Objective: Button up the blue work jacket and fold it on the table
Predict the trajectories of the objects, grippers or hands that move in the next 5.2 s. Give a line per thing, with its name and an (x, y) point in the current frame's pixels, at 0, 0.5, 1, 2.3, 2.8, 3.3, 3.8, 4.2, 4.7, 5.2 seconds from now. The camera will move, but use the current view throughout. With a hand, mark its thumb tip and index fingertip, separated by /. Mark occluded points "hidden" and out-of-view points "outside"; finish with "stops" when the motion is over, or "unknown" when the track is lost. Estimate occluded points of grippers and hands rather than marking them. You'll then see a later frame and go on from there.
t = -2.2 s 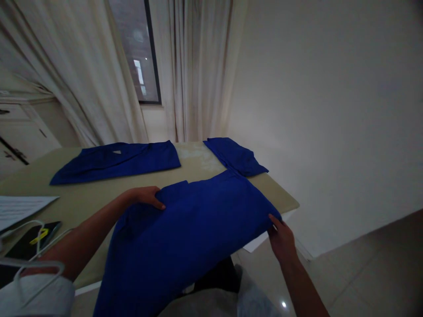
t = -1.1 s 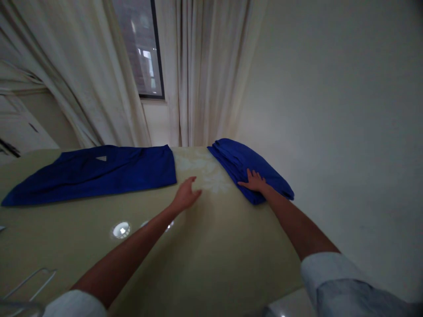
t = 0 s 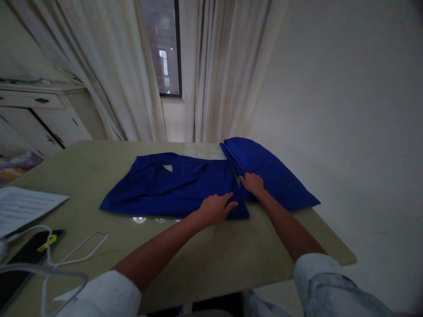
blue work jacket with reflective stripes: (178, 187) (189, 192) (183, 229) (201, 221) (215, 222) (211, 216) (212, 209) (207, 207) (203, 207) (206, 204)
left hand: (233, 201)/(230, 194) (154, 175)/(150, 177) (129, 189)/(127, 192) (186, 164)/(187, 158) (208, 182)/(210, 178) (120, 157)/(109, 149) (193, 171)/(193, 166) (188, 168)/(189, 162) stops
right hand: (241, 177)/(245, 179) (237, 183)/(235, 174) (255, 199)/(254, 201) (187, 165)/(188, 158) unknown

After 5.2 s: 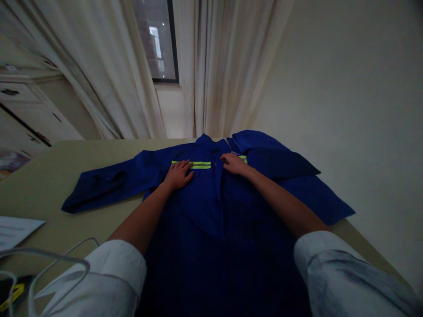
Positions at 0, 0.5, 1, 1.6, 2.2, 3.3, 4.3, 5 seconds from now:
blue work jacket with reflective stripes: (217, 216) (212, 220) (210, 221) (210, 220) (211, 226) (212, 211) (216, 229) (218, 233)
left hand: (193, 172)/(193, 163) (186, 173)/(187, 164) (187, 173)/(188, 163) (197, 176)/(205, 167) (210, 181)/(210, 171) (220, 203)/(218, 186) outside outside
right hand: (223, 166)/(217, 162) (207, 177)/(205, 170) (207, 173)/(204, 172) (210, 179)/(205, 176) (213, 218)/(211, 219) (221, 247)/(212, 246) outside outside

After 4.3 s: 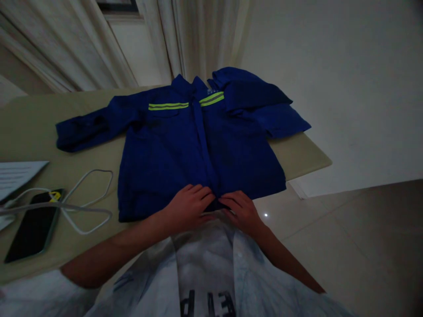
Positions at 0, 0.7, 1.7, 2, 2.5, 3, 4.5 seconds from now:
blue work jacket with reflective stripes: (200, 141) (201, 141) (203, 141) (203, 142) (200, 144) (203, 155) (200, 150)
left hand: (214, 209)/(212, 199) (207, 200)/(213, 194) (207, 205)/(216, 199) (207, 201)/(212, 198) (205, 197)/(208, 187) (159, 176)/(150, 162) (163, 146)/(162, 137)
right hand: (222, 207)/(217, 200) (226, 207)/(217, 204) (221, 203)/(221, 202) (221, 207)/(219, 209) (229, 200)/(227, 194) (217, 221)/(215, 190) (180, 95)/(184, 88)

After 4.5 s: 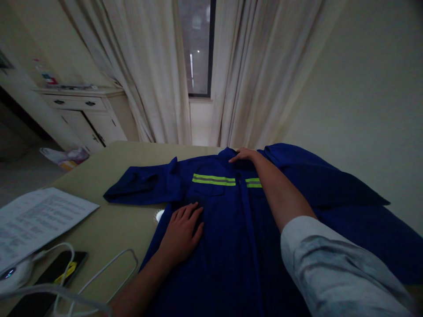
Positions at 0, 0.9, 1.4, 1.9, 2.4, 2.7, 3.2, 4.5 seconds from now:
blue work jacket with reflective stripes: (238, 229) (240, 272) (247, 258) (244, 234) (248, 234) (247, 235) (248, 235) (249, 238)
left hand: (201, 222)/(203, 209) (201, 221)/(202, 208) (244, 279)/(245, 244) (237, 245)/(239, 234) outside outside outside outside
right hand: (229, 162)/(233, 155) (252, 221)/(244, 201) outside/(253, 297) (254, 287)/(251, 258) outside outside outside outside

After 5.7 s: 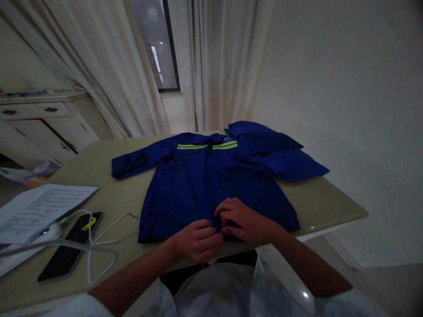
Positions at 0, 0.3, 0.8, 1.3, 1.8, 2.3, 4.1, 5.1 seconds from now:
blue work jacket with reflective stripes: (211, 180) (209, 180) (207, 186) (209, 190) (209, 192) (213, 193) (215, 191) (222, 196)
left hand: (219, 244)/(220, 244) (219, 242)/(224, 236) (218, 262)/(222, 259) (218, 265)/(222, 261) (226, 266)/(225, 270) (185, 188)/(189, 184) unknown
right hand: (223, 230)/(224, 230) (223, 228)/(223, 228) (218, 220)/(218, 220) (217, 196)/(219, 196) (212, 155)/(212, 154) (213, 156)/(213, 152) (244, 149)/(240, 152) (287, 137)/(284, 138)

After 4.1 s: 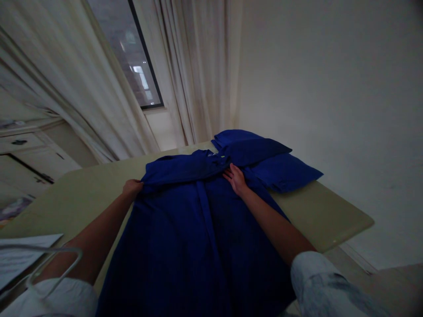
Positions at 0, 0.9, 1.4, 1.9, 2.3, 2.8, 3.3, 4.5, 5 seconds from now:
blue work jacket with reflective stripes: (202, 220) (214, 218) (201, 220) (201, 223) (202, 225) (202, 225) (202, 225) (203, 247) (189, 202)
right hand: (231, 162)/(228, 165) (274, 144)/(271, 144) (199, 175)/(192, 167) (202, 193)/(208, 195) (187, 252)/(191, 220) (180, 276)/(183, 234) outside/(203, 276) (350, 270)/(342, 246) (261, 128)/(275, 106)

